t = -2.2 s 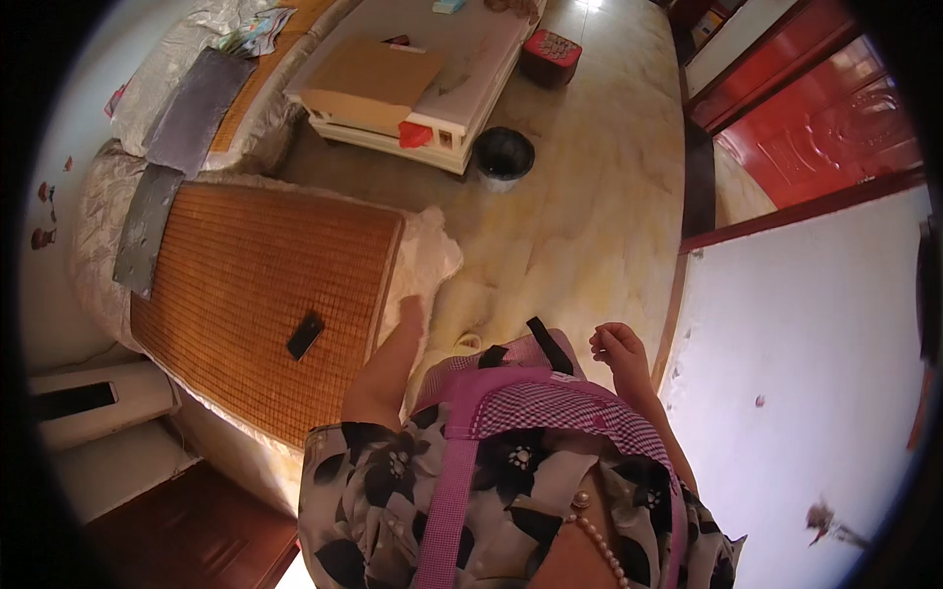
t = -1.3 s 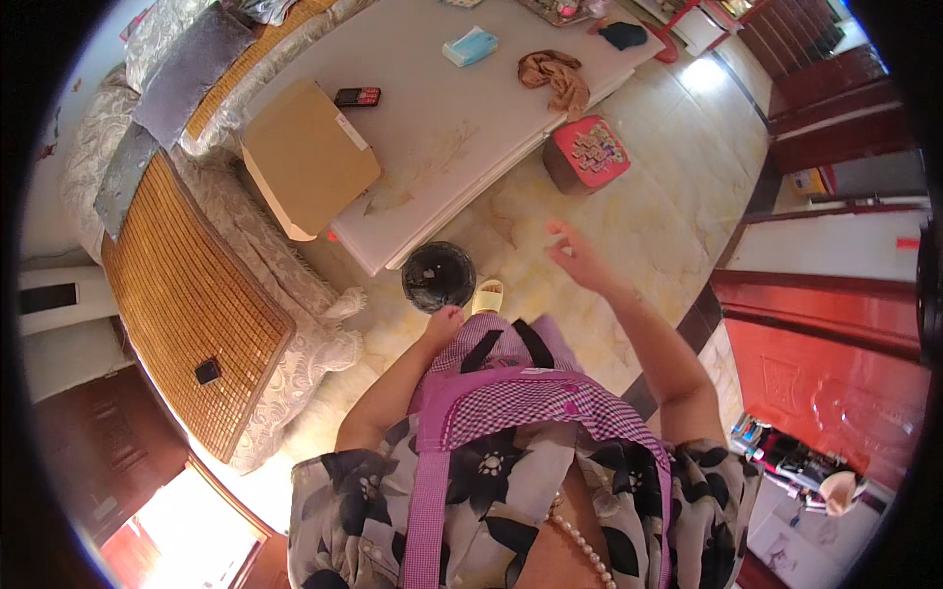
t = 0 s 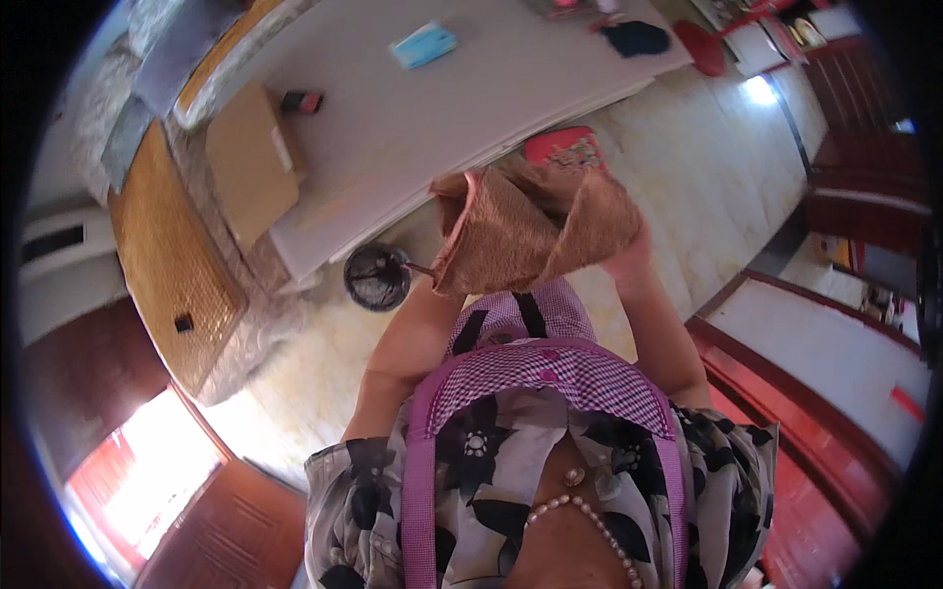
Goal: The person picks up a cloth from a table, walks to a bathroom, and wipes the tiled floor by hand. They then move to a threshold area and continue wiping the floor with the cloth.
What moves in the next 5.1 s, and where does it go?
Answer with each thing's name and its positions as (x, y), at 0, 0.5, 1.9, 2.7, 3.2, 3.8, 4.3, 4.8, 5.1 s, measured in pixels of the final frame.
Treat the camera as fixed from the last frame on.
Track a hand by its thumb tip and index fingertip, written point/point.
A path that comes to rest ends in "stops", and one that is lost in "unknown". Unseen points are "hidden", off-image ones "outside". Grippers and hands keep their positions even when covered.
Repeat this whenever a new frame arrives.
brown cloth: (533, 228) (703, 181) (795, 138) (816, 111) (821, 91) (826, 68) (820, 10) hidden hidden
left hand: (458, 180)/(515, 170) (781, 179)/(786, 175) (811, 94)/(811, 93) (823, 78)/(823, 77) (835, 67)/(832, 65) (824, 43)/(822, 43) unknown
right hand: (621, 210)/(596, 183) (787, 216)/(779, 195) (847, 171)/(848, 170) (850, 132)/(849, 133) (856, 104)/(855, 106) (856, 72)/(855, 73) unknown

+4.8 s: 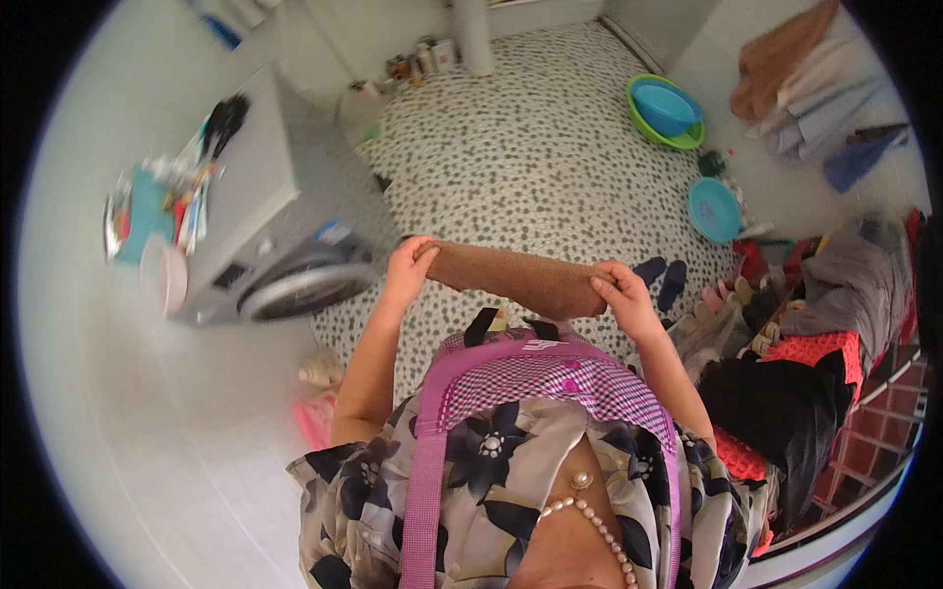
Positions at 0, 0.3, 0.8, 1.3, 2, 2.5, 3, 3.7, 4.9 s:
brown cloth: (516, 277) (577, 157) (572, 41) (605, 14) (618, 52) (608, 99) (643, 91) (625, 77) (586, 81)
left hand: (432, 248)/(431, 242) (506, 94)/(506, 92) (509, 7)/(511, 7) outside (589, 54)/(588, 56) (576, 78)/(577, 77) (549, 68)/(545, 61) (566, 69)/(544, 59) (551, 78)/(547, 79)
right hand: (593, 284)/(589, 274) (656, 150)/(649, 145) (629, 23)/(625, 22) (644, 23)/(645, 22) (602, 68)/(602, 69) (603, 100)/(615, 116) (631, 79)/(644, 85) (613, 75)/(626, 70) (583, 108)/(581, 100)

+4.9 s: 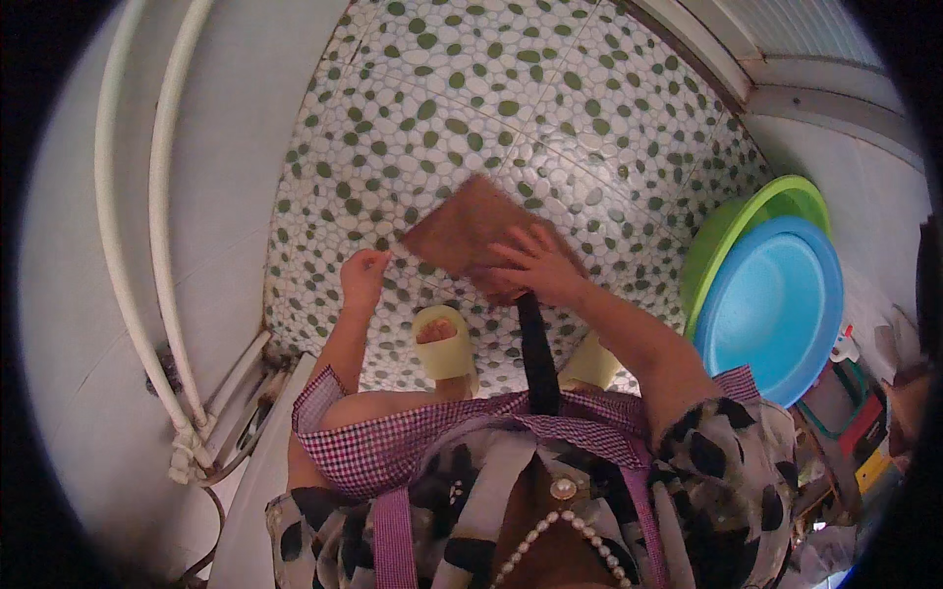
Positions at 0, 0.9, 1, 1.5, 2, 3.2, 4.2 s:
brown cloth: (489, 240) (368, 224) (364, 250) (399, 206) (298, 323) (567, 273) (504, 154)
left hand: (383, 253)/(379, 258) (318, 262)/(316, 262) (309, 282)/(308, 280) (450, 231)/(421, 187) (310, 289)/(291, 305) (413, 219)/(400, 195) (416, 204)/(370, 137)
right hand: (516, 294)/(498, 271) (396, 262)/(378, 244) (391, 266)/(380, 244) (489, 202)/(480, 178) (510, 228)/(494, 191) (564, 294)/(575, 269) (506, 218)/(493, 181)

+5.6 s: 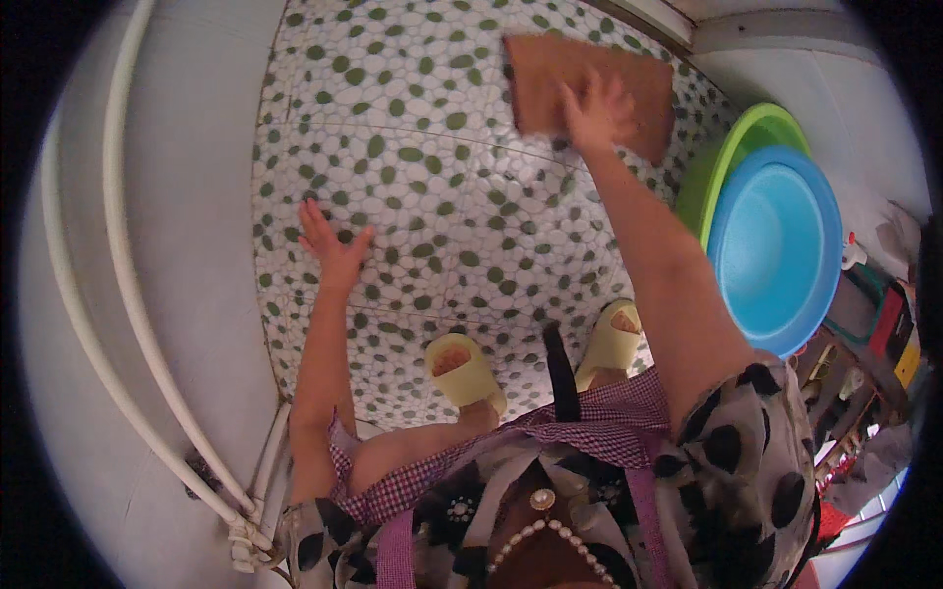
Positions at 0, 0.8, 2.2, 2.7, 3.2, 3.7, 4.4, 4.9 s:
brown cloth: (589, 96) (532, 394) (740, 476) (772, 477) (774, 481) (769, 491) (764, 468) (742, 438)
left hand: (365, 226)/(307, 197) (446, 404)/(420, 381) (753, 489)/(758, 468) (779, 485)/(782, 481) (777, 494)/(775, 495) (771, 496)/(769, 498) (770, 481)/(770, 476) (730, 451)/(730, 448)
right hand: (555, 95)/(586, 71) (566, 399)/(547, 394) (744, 491)/(748, 478) (774, 487)/(774, 477) (772, 492)/(773, 486) (776, 493)/(774, 488) (768, 465)/(768, 460) (737, 448)/(740, 441)

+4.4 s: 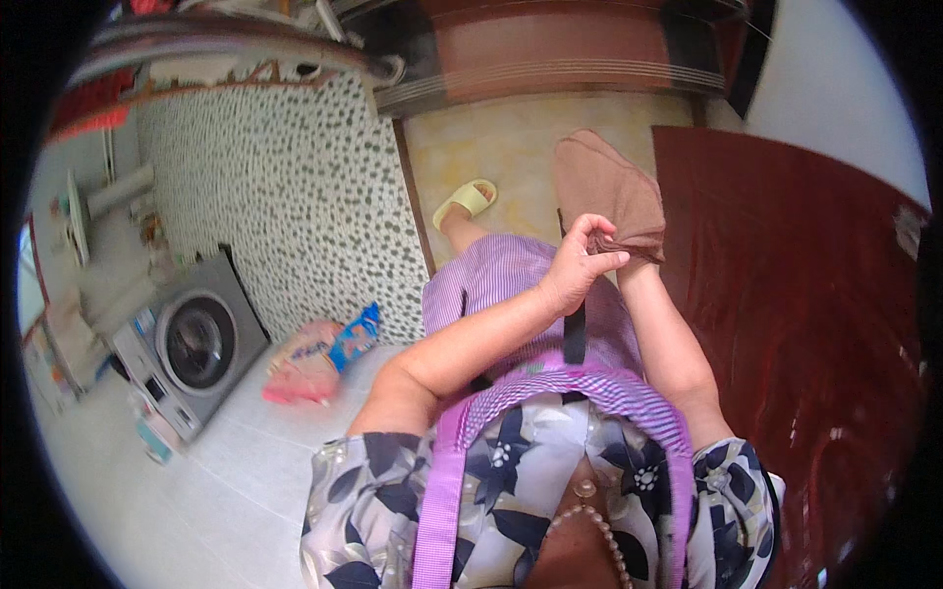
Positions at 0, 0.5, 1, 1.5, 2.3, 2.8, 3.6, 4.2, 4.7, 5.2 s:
brown cloth: (610, 196) (471, 147) (480, 115) (450, 124) (476, 222) (619, 122) (643, 109) (685, 101) (712, 113) (540, 121)
left hand: (617, 253)/(606, 227) (424, 193)/(403, 190) (420, 196)/(402, 190) (418, 195)/(402, 188) (414, 189)/(399, 182) (440, 181)/(419, 173) (490, 166)/(450, 154) (508, 144)/(465, 130) unknown
right hand: (636, 181)/(620, 159) (493, 173)/(489, 155) (453, 124)/(443, 109) (420, 142)/(416, 121) (494, 242)/(489, 241) (583, 101)/(603, 89) (624, 91)/(636, 72) (696, 72)/(722, 81) (725, 81)/(746, 88) (514, 127)/(520, 104)

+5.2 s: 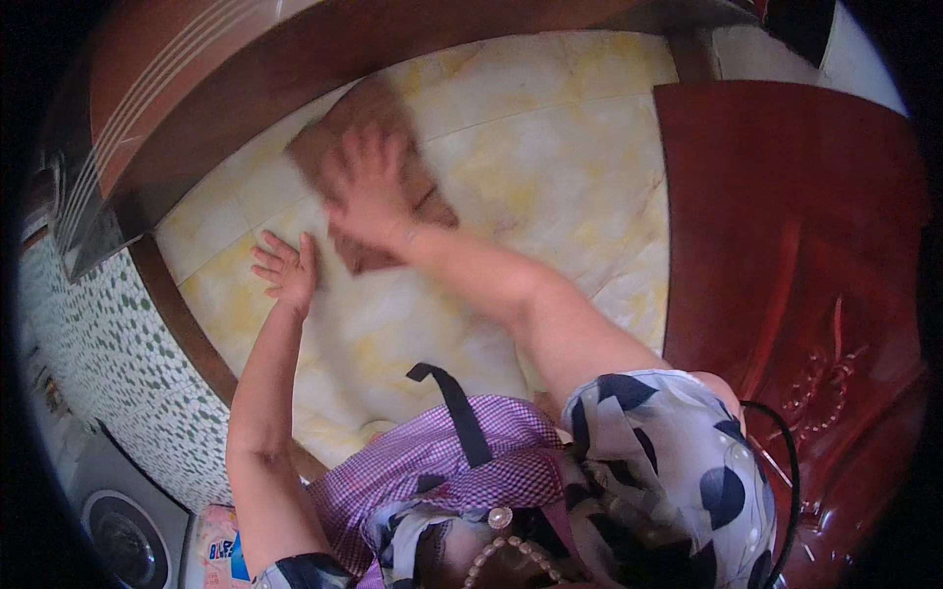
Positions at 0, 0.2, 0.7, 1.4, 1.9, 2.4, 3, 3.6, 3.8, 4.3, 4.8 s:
brown cloth: (370, 174) (371, 284) (593, 223) (301, 366) (462, 316) (417, 283) (419, 298) stops
left hand: (307, 235)/(258, 237) (286, 250)/(266, 234) (273, 336)/(272, 318) (203, 392)/(228, 392) (256, 336)/(275, 342) (297, 319)/(269, 297) (331, 479)/(331, 463) (500, 544)/(502, 534) (528, 558)/(521, 538) (529, 544)/(524, 516) (546, 551)/(550, 546)
right hand: (328, 202)/(330, 154) (352, 315)/(330, 294) (583, 190)/(609, 174) (336, 394)/(312, 397) (485, 339)/(460, 338) (389, 292)/(392, 262) (530, 499)/(506, 499) (571, 538)/(560, 524) (556, 555)/(548, 544) (535, 545)/(524, 538) (545, 549)/(529, 541)

